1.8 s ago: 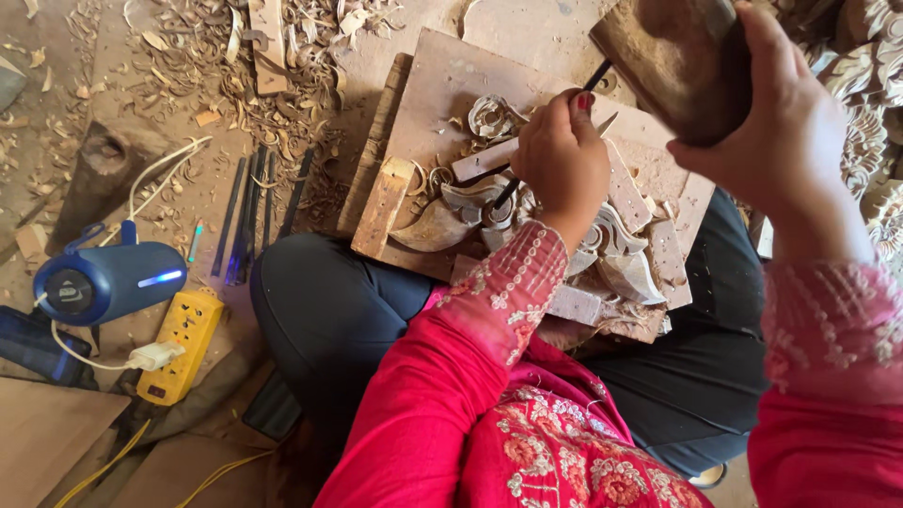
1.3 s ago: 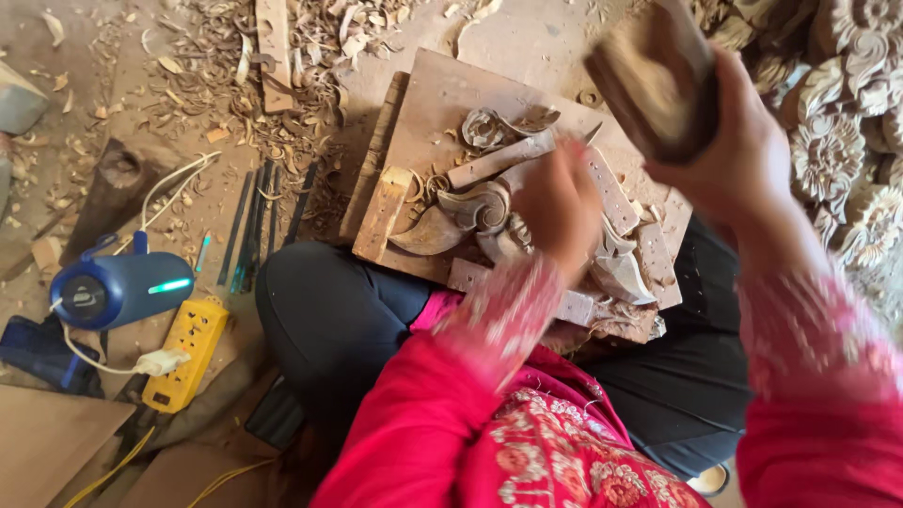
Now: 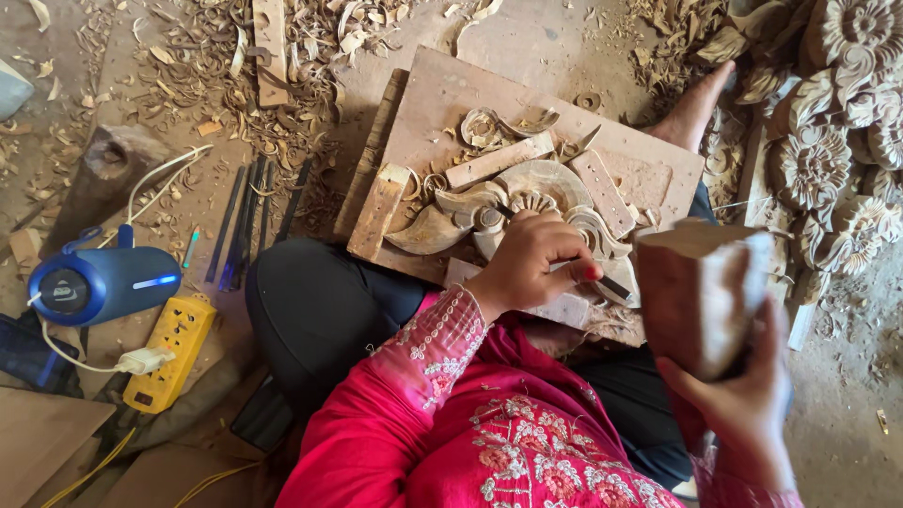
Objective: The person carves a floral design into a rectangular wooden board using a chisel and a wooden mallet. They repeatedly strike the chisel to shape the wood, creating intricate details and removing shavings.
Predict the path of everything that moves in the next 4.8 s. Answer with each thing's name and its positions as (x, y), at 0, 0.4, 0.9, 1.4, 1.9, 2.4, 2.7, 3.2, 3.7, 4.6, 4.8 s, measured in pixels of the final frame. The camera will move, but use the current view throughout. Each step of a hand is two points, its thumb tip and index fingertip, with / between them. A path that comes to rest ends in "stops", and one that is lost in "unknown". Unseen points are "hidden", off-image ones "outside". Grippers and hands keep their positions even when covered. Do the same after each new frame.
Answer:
wooden mallet: (698, 303) (686, 280) (715, 259) (772, 130) (700, 98) (675, 157) (627, 269) (611, 281) (741, 134) (667, 41) (687, 55)
thin dark steel chisel: (567, 257) (571, 235) (575, 210) (569, 153) (543, 138) (554, 179) (450, 175) (472, 143) (505, 152) (495, 135) (505, 139)
left hand: (601, 276)/(580, 272) (602, 239)/(576, 245) (624, 218)/(586, 225) (613, 133)/(589, 151) (569, 121)/(565, 127) (571, 173)/(569, 170) (467, 198)/(467, 191) (479, 181)/(472, 172) (484, 185)/(480, 175) stops
right hand: (664, 362)/(770, 291) (622, 357)/(773, 275) (678, 313)/(766, 245) (706, 202)/(807, 98) (682, 135)/(738, 10) (672, 190)/(715, 88) (629, 326)/(687, 244) (601, 334)/(665, 278) (645, 205)/(785, 148) (618, 97)/outside (634, 129)/(740, 18)

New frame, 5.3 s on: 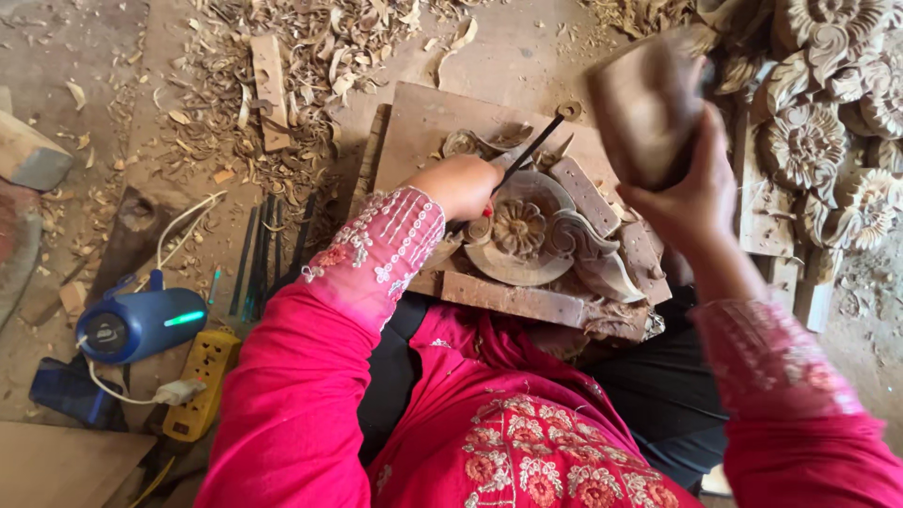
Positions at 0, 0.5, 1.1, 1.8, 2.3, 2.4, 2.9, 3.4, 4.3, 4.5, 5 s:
wooden mallet: (649, 113) (668, 214) (644, 239) (667, 222) (624, 148) (652, 177) (632, 247) (665, 243) (726, 216) (712, 175) (697, 151)
thin dark steel chisel: (515, 167) (462, 173) (383, 195) (549, 191) hidden hidden hidden (549, 230) (513, 208) (507, 199) (506, 196)
left hand: (483, 206)/(482, 195) (422, 207)/(430, 207) (378, 217)/(373, 204) (546, 187)/(542, 194) (543, 186)/(533, 195) (545, 226)/(531, 231) (538, 304)/(523, 300) (555, 224)/(539, 231) (533, 197)/(524, 212) (529, 183)/(526, 198) (528, 180)/(522, 193)
right hand: (620, 190)/(700, 101) (642, 270)/(723, 202) (631, 296)/(698, 230) (639, 271)/(715, 206) (609, 212)/(679, 134) (623, 228)/(694, 157) (625, 304)/(678, 232) (637, 299)/(717, 208) (706, 276)/(742, 193) (680, 227)/(738, 151) (662, 218)/(760, 124)

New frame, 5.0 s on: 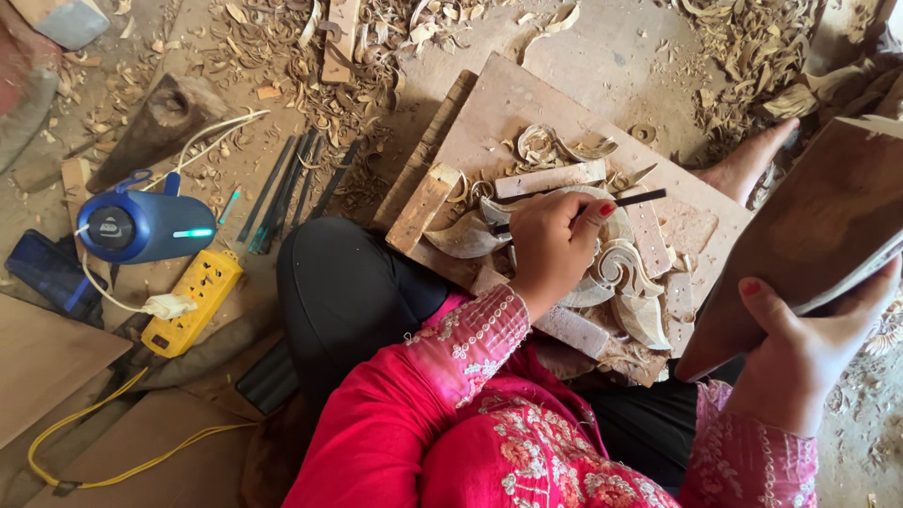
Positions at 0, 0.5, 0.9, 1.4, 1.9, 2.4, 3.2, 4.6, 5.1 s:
wooden mallet: (804, 233) (788, 232) (717, 229) (792, 216) (819, 151) (672, 169) (768, 195) (653, 300) (758, 324)
thin dark steel chisel: (581, 212) (582, 213) (581, 217) (572, 203) (560, 191) (551, 203) (555, 217) (565, 251) (558, 260)
left hand: (615, 204)/(596, 213) (615, 208)/(598, 216) (616, 207)/(599, 215) (599, 193)/(587, 202) (583, 178)/(577, 186) (571, 190)/(573, 193) (575, 205)/(568, 215) (575, 245)/(552, 256) (567, 261)/(547, 264)
right hand: (743, 287)/(881, 228) (722, 289)/(854, 224) (669, 286)/(766, 239) (739, 254)/(847, 238) (729, 221)/(852, 154) (668, 243)/(745, 167) (710, 260)/(778, 199) (663, 356)/(712, 281) (688, 368)/(728, 294)

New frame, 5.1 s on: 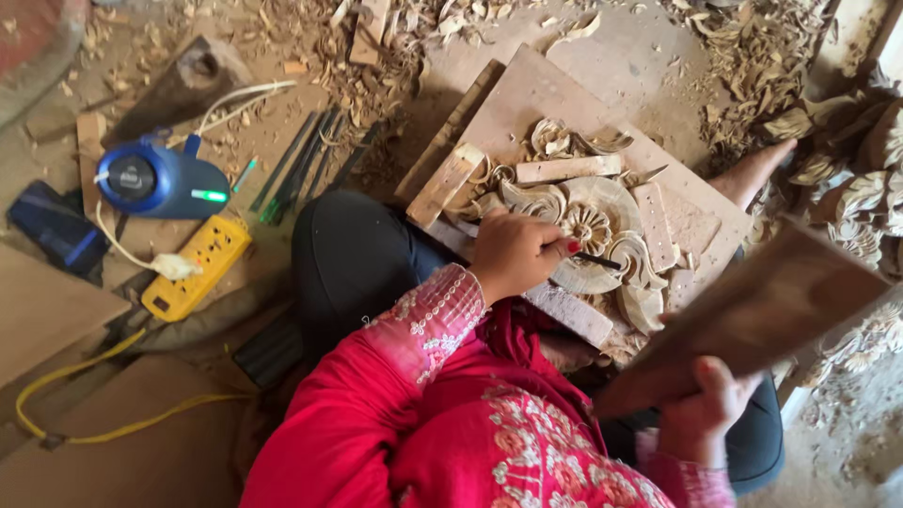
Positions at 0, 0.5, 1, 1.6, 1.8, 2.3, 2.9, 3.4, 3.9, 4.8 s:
wooden mallet: (755, 313) (653, 318) (638, 315) (812, 458) (776, 477) (766, 461) (780, 466) outside outside (747, 498)
thin dark steel chisel: (564, 250) (559, 259) (540, 271) (664, 412) (700, 419) (766, 421) (764, 379) (741, 388) (718, 396) (678, 369)
left hand: (573, 250)/(553, 253) (571, 253)/(550, 256) (552, 266)/(536, 267) (648, 404)/(655, 396) (712, 446)/(702, 421) (793, 440)/(763, 425) (807, 402)/(779, 393) (776, 411)/(742, 399) (743, 422)/(712, 405) (708, 423)/(676, 400)
right hand: (687, 352)/(726, 288) (628, 356)/(692, 291) (615, 357)/(670, 286) (743, 467)/(864, 492) (718, 477)/outside (697, 457)/(801, 505) (711, 468)/outside outside outside outside

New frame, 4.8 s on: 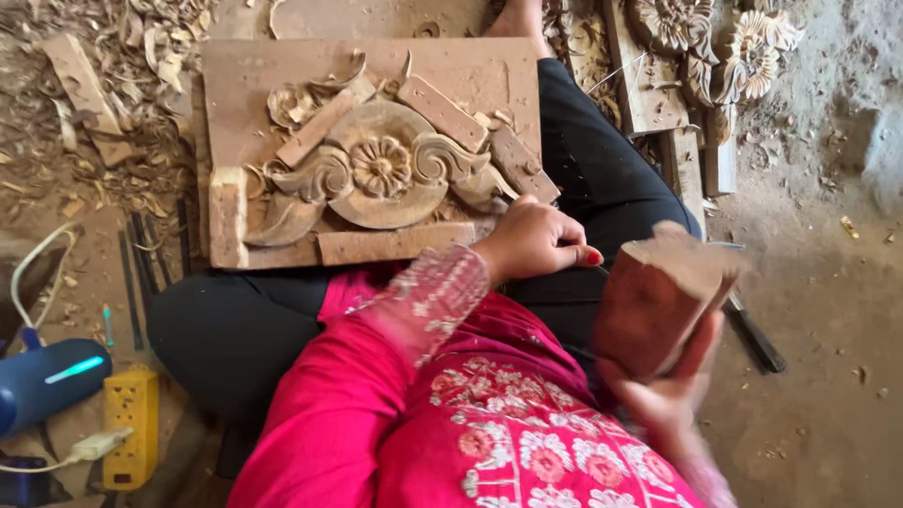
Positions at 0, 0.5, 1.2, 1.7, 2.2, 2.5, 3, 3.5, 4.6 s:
wooden mallet: (663, 308) (774, 349) (757, 288) (676, 241) (689, 243) (678, 282) (533, 229) (528, 229) (537, 218)
thin dark steel chisel: (550, 234) (573, 253) (573, 219) (553, 205) (550, 201) (497, 267) (185, 285) (110, 348) hidden
left hand: (598, 265)/(570, 261) (592, 259)/(568, 253) (597, 223)/(575, 220) (598, 202)/(574, 205) (593, 203)/(569, 207) (531, 309)/(506, 294) (201, 283)/(206, 270) (139, 326)/(126, 309) (159, 316)/(161, 316)
right hand: (676, 342)/(700, 296) (671, 334)/(683, 287) (716, 346)/(709, 300) (670, 297)/(724, 228) (654, 289)/(727, 199) (646, 320)/(735, 248) (528, 286)/(583, 196) (515, 288)/(571, 207) (527, 275)/(583, 205)

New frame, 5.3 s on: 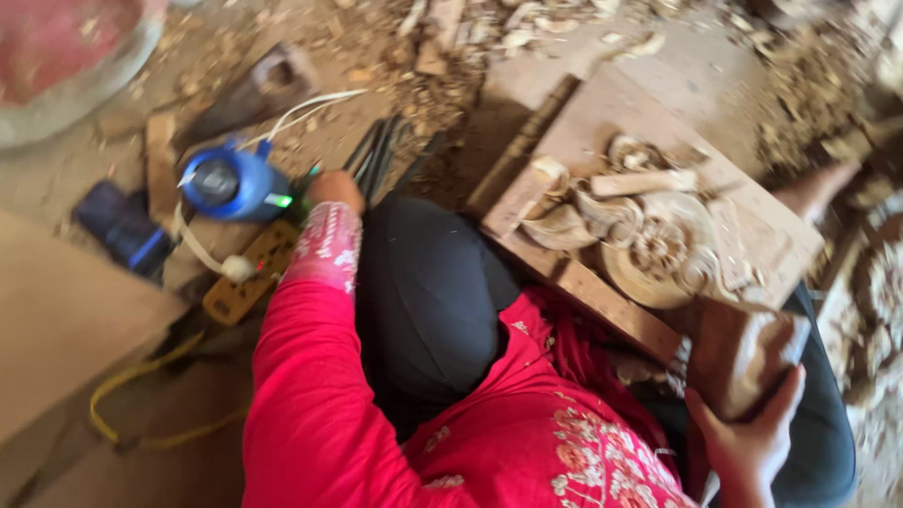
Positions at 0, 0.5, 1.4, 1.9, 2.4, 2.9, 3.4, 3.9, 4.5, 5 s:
wooden mallet: (742, 360) (745, 360) (797, 441) (791, 449) (737, 459) outside (801, 408) (818, 468) outside outside
grey steel chisel: hidden (383, 134) (674, 327) (680, 336) (706, 352) (681, 357) (700, 367) (767, 448) (764, 432) (767, 431)
left hand: (346, 191)/(344, 190) (426, 154)/(418, 151) (700, 332)/(695, 322) (707, 341)/(705, 332) (723, 348)/(725, 353) (707, 346)/(707, 344) (722, 358)/(724, 350) (759, 472)/(762, 442) (767, 446)/(756, 426) (767, 443)/(756, 425)
right hand: (691, 392)/(803, 373) (702, 397)/(798, 378) (748, 475)/(834, 463) (739, 486)/(836, 478) outside/(778, 488) outside (747, 449)/(853, 412) (765, 485)/(878, 487) outside outside

